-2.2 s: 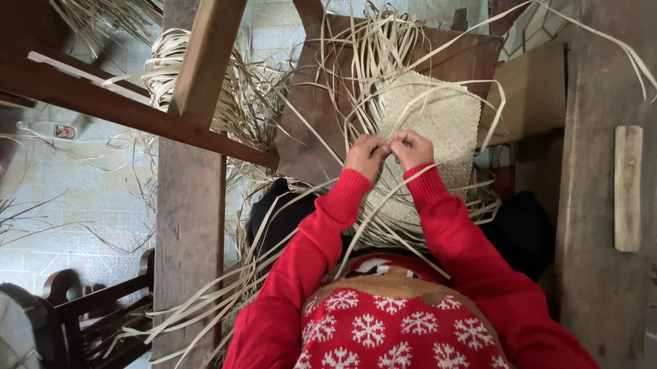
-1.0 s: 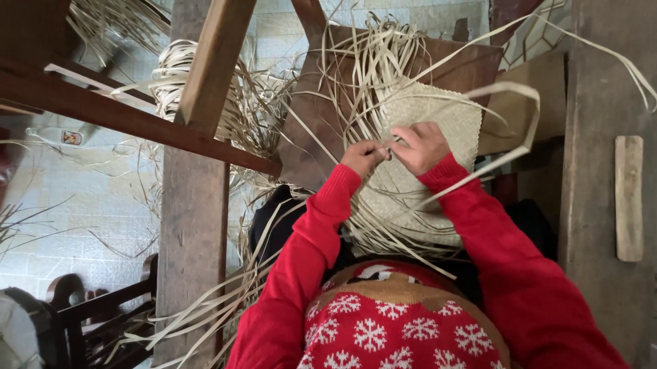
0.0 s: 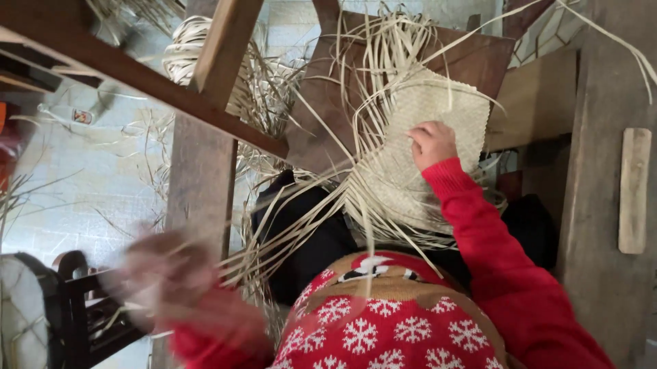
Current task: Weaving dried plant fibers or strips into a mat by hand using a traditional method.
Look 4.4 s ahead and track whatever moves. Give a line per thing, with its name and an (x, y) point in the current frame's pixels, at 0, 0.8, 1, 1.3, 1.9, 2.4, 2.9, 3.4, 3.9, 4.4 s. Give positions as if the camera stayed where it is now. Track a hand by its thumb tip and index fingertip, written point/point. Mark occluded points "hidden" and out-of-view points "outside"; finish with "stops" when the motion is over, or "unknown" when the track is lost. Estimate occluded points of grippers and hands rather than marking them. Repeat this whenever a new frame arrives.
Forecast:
woven straw mat with loose ends: (426, 144) (428, 147) (428, 145) (428, 147) (430, 150) (427, 154) (422, 155) (420, 154) stops
long dried fiber strip: (205, 241) (242, 165) (240, 173) (263, 196) (250, 200) (246, 207) (240, 212) (235, 212) stops
left hand: (125, 259)/(125, 256) (362, 158)/(363, 160) (359, 161)/(362, 163) (347, 176)/(344, 172) (351, 183)/(346, 184) (357, 180)/(350, 178) (354, 190)/(354, 187) (352, 189)/(352, 186) (350, 190)/(351, 189) (352, 184)/(354, 182)
right hand: (419, 143)/(408, 135) (397, 152)/(396, 134) (392, 161)/(392, 142) (396, 173)/(393, 154) (400, 172)/(393, 154) (404, 177)/(388, 158) (405, 181)/(387, 160) (357, 178)/(359, 177) (345, 176)/(349, 175) (359, 197)/(359, 195)

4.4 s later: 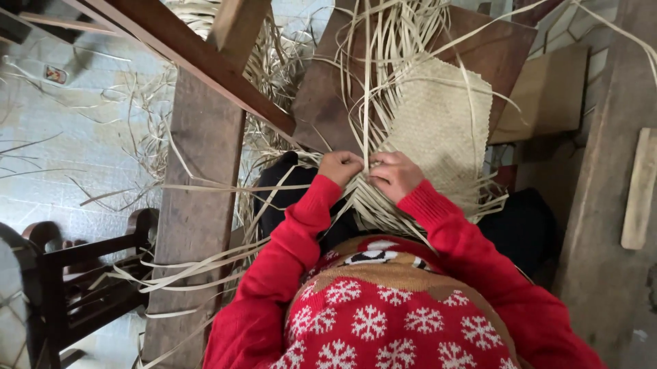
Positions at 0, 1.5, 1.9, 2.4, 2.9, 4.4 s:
woven straw mat with loose ends: (433, 136) (447, 126) (452, 120) (451, 119) (454, 119) (447, 126)
left hand: (362, 164)/(363, 162) (373, 156)/(370, 155) (373, 154)/(368, 148) (375, 147)/(372, 145) (380, 156)/(373, 151) (382, 165)/(379, 159)
right hand: (370, 178)/(371, 176) (372, 136)/(377, 137) (371, 129)/(373, 124) (394, 145)/(400, 142) (379, 135)/(380, 129) (394, 176)/(390, 171)

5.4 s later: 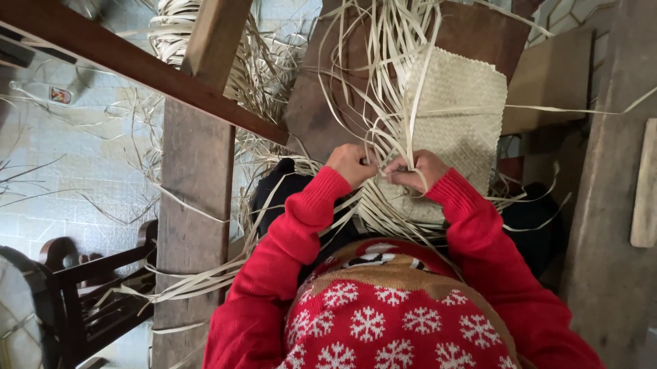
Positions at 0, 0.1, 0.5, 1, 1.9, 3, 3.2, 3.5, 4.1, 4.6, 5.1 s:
woven straw mat with loose ends: (445, 129) (445, 129) (449, 126) (457, 119) (450, 118) (453, 111) (453, 111) (454, 115) (458, 112) (464, 115) (463, 114)
left hand: (381, 169)/(378, 165) (379, 169)/(376, 164) (377, 170)/(373, 164) (381, 153)/(373, 152) (376, 148)/(372, 148) (383, 146)/(380, 142) (383, 145)/(378, 146) (382, 149)/(382, 143) (393, 153)/(388, 145) (395, 146)/(388, 149) (400, 147)/(394, 146)
right hand: (388, 183)/(386, 176) (390, 183)/(386, 176) (391, 170)/(387, 170) (399, 132)/(390, 130) (384, 151)/(399, 151) (383, 167)/(402, 160) (385, 157)/(395, 144) (385, 156)/(398, 146) (380, 129)/(397, 122) (390, 176)/(405, 170) (402, 165)/(421, 164)

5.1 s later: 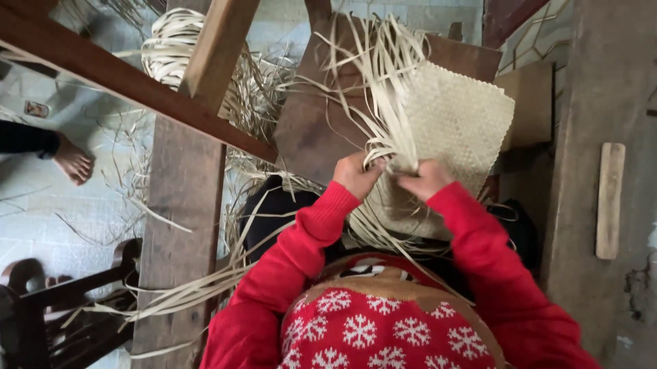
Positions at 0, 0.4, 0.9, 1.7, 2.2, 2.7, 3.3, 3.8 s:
woven straw mat with loose ends: (443, 138) (447, 138) (449, 137) (442, 142) (449, 142) (437, 142) (429, 146) (423, 150)
left hand: (386, 167)/(380, 166) (392, 172)/(378, 169) (387, 169)/(381, 166) (383, 167)/(380, 162) (395, 174)/(385, 163) (387, 168)/(377, 167) (380, 161)/(375, 160) (378, 151)/(373, 156)
right hand: (387, 185)/(406, 184) (379, 155)/(387, 141) (392, 175)/(402, 163) (386, 172)/(398, 175) (387, 153)/(394, 151) (378, 152)/(391, 142) (398, 173)/(402, 153) (395, 176)/(394, 168)

